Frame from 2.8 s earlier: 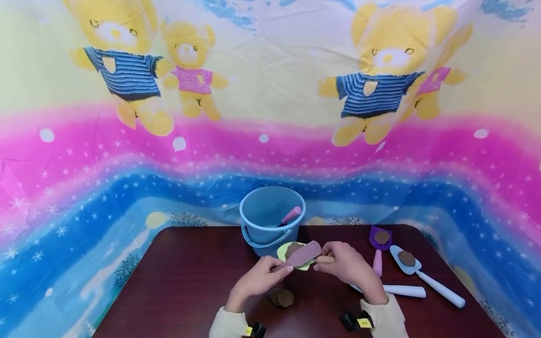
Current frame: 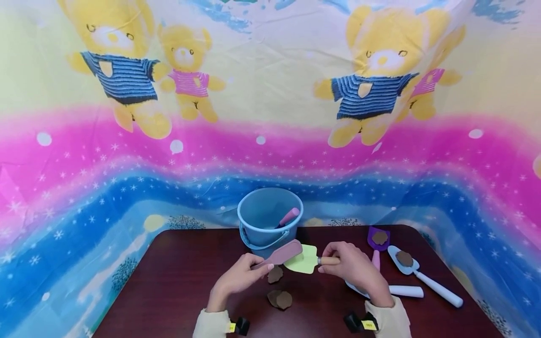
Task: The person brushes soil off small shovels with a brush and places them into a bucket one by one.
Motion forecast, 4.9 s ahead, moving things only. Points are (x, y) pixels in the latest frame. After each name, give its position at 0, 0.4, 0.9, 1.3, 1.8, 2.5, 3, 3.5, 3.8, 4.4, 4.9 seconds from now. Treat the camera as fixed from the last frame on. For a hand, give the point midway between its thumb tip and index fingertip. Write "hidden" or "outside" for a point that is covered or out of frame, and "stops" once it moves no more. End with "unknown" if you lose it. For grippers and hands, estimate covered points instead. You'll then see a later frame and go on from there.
pink brush: (282, 253) (295, 256) (300, 257) (298, 255) (290, 252) (283, 251) (274, 249) (289, 251) (301, 255) (291, 251) (285, 249)
left hand: (269, 274) (283, 278) (290, 279) (286, 279) (281, 276) (273, 276) (266, 273) (281, 275) (293, 280) (285, 277) (279, 274)

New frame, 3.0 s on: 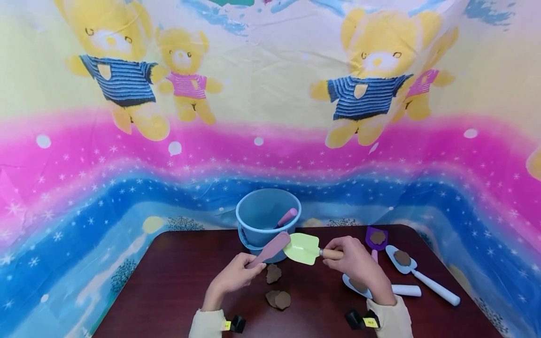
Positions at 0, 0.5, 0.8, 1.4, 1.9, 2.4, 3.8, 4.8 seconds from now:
pink brush: (272, 249) (286, 251) (299, 255) (289, 251) (283, 249) (275, 247) (295, 252) (286, 251)
left hand: (264, 273) (279, 275) (291, 280) (283, 276) (277, 274) (269, 271) (287, 279) (279, 278)

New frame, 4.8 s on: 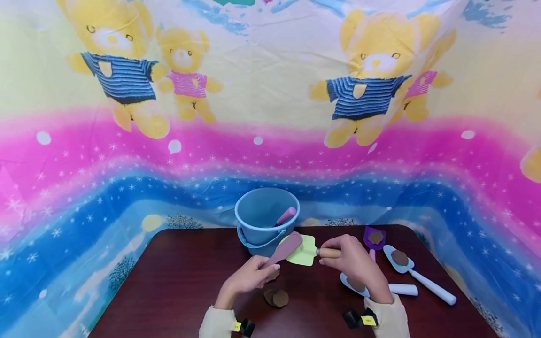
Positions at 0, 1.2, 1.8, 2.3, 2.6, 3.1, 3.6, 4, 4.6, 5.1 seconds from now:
pink brush: (284, 249) (266, 241) (260, 237) (258, 236) (260, 235) (263, 237) (265, 239) (276, 242) (287, 248) (288, 248)
green shovel with wooden handle: (314, 252) (319, 245) (316, 244) (306, 254) (304, 260) (305, 255) (306, 254) (304, 254) (304, 255) (303, 251)
left hand: (277, 276) (262, 265) (257, 261) (255, 260) (256, 260) (259, 262) (262, 263) (272, 267) (280, 274) (282, 275)
right hand: (323, 259) (328, 253) (323, 252) (318, 257) (315, 263) stops

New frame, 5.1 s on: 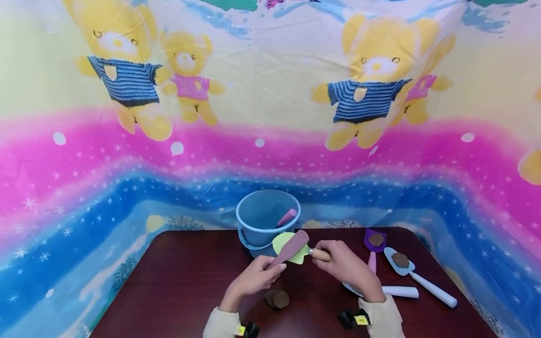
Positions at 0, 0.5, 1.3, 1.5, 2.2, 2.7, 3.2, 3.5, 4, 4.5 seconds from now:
pink brush: (291, 248) (282, 245) (267, 239) (265, 238) (281, 242) (294, 250) (289, 247) (286, 245) (280, 244) (273, 241)
left hand: (284, 275) (277, 272) (262, 265) (261, 263) (274, 269) (287, 276) (282, 274) (278, 272) (275, 270) (268, 267)

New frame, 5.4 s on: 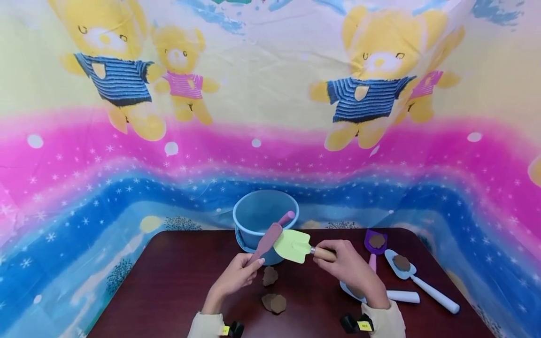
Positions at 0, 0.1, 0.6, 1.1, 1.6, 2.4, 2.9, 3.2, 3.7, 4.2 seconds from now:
pink brush: (267, 241) (270, 242) (276, 246) (287, 250) (279, 246) (261, 240) (271, 242) (280, 247) (280, 249) (271, 246)
left hand: (262, 269) (264, 270) (271, 273) (279, 278) (272, 274) (258, 267) (265, 270) (272, 275) (274, 276) (265, 273)

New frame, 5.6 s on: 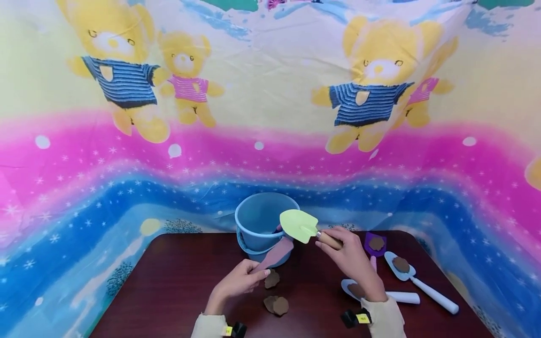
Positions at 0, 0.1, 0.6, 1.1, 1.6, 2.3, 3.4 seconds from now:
green shovel with wooden handle: (314, 231) (311, 226) (297, 205) (284, 202) (279, 214) (272, 223) (270, 228)
right hand: (320, 239) (318, 234) (304, 209) (289, 205) (284, 210) (279, 221) (333, 237)

